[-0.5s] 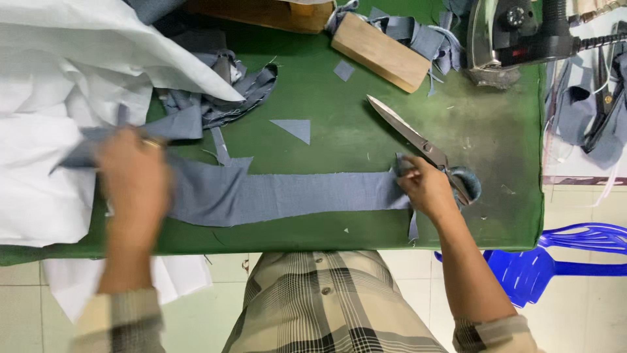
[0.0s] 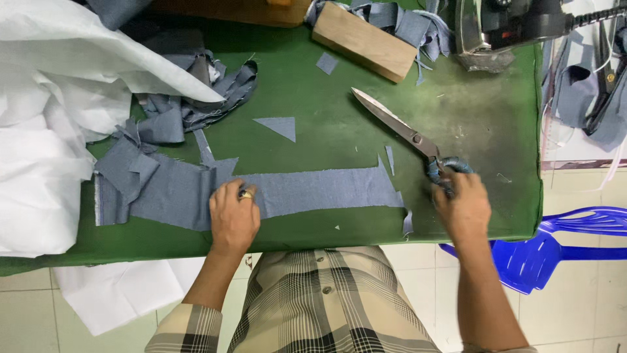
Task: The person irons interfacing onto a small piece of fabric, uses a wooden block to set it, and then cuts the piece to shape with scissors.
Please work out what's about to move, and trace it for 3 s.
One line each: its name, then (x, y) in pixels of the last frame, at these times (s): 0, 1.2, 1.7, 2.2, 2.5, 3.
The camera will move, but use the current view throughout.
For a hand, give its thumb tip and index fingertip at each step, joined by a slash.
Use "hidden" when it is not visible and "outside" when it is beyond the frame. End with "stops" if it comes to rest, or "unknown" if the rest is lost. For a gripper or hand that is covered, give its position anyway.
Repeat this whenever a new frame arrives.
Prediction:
large tailor's scissors with blue handles: (419, 142) (399, 255) (401, 240) (357, 268) (353, 254) (355, 293)
left hand: (250, 207)/(254, 196) (380, 212)/(383, 201) (382, 207)/(380, 207) (335, 217)/(338, 205) (338, 211)/(340, 210) (312, 222)/(315, 205)
right hand: (436, 193)/(445, 184) (396, 314)/(395, 297) (403, 292)/(401, 282) (357, 322)/(360, 319) (348, 304)/(350, 296) outside

